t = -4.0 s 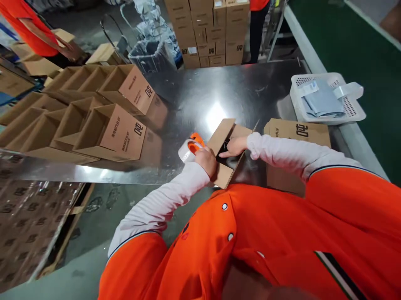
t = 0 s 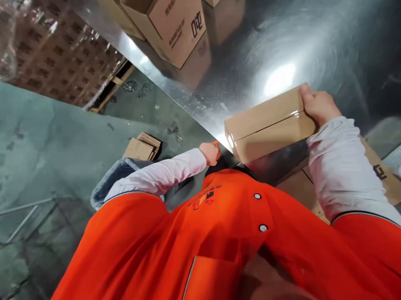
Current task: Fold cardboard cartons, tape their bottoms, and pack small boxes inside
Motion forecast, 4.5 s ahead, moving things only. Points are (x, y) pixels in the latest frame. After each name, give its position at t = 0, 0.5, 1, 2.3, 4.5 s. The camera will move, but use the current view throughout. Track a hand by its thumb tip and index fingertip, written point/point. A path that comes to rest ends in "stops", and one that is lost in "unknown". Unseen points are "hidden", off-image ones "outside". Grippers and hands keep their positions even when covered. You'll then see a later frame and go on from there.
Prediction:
orange tape dispenser: (216, 150) (205, 148) (195, 146) (270, 147) (262, 116)
brown cardboard carton: (269, 125) (249, 104) (219, 74) (199, 12) (199, 12)
brown cardboard carton: (370, 175) (370, 175) hidden outside (322, 177)
left hand: (214, 165)/(216, 154) (236, 165)/(234, 147) (196, 147)/(191, 137) (275, 158)/(271, 144) (273, 142)/(265, 131)

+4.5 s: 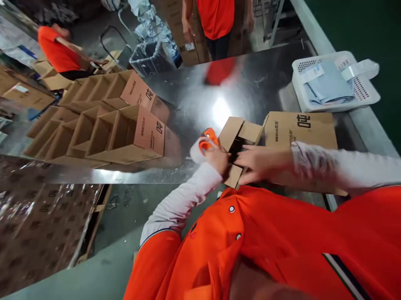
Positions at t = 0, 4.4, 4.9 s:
brown cardboard carton: (239, 152) (236, 147) (224, 139)
right hand: (225, 169)/(216, 145) (226, 117)/(239, 124) unknown

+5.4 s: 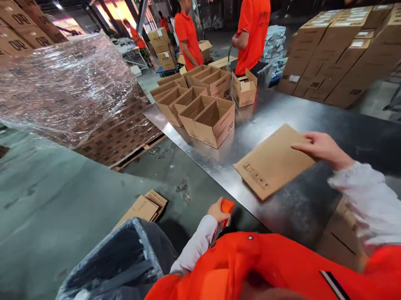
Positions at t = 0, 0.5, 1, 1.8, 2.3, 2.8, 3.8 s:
orange tape dispenser: (226, 208) (207, 213) (256, 214) (260, 177) (262, 152) (276, 174) (256, 164)
brown cardboard carton: (276, 161) (231, 125) (228, 127) stops
brown cardboard carton: (341, 238) (341, 238) (388, 267) (363, 235) (301, 202) (319, 211) (301, 193)
left hand: (229, 215)/(223, 200) (206, 222)/(205, 207) (252, 222)/(255, 206) (297, 187)/(291, 179) (270, 169)/(266, 165) (284, 191)/(277, 184) (255, 176)/(255, 170)
right hand: (286, 147)/(291, 147) (207, 142)/(207, 129) outside (298, 244)/(285, 226) (290, 168)/(306, 161) unknown

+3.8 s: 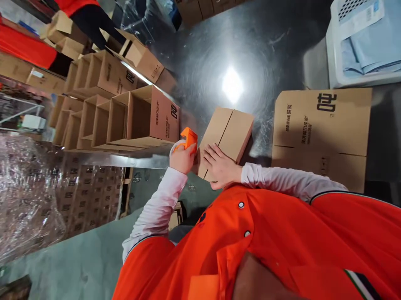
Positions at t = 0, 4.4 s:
orange tape dispenser: (187, 141) (202, 180)
brown cardboard carton: (224, 143) (181, 93)
left hand: (192, 153)/(193, 145) (206, 185)/(196, 174)
right hand: (209, 184)/(201, 158) (193, 67)/(202, 62)

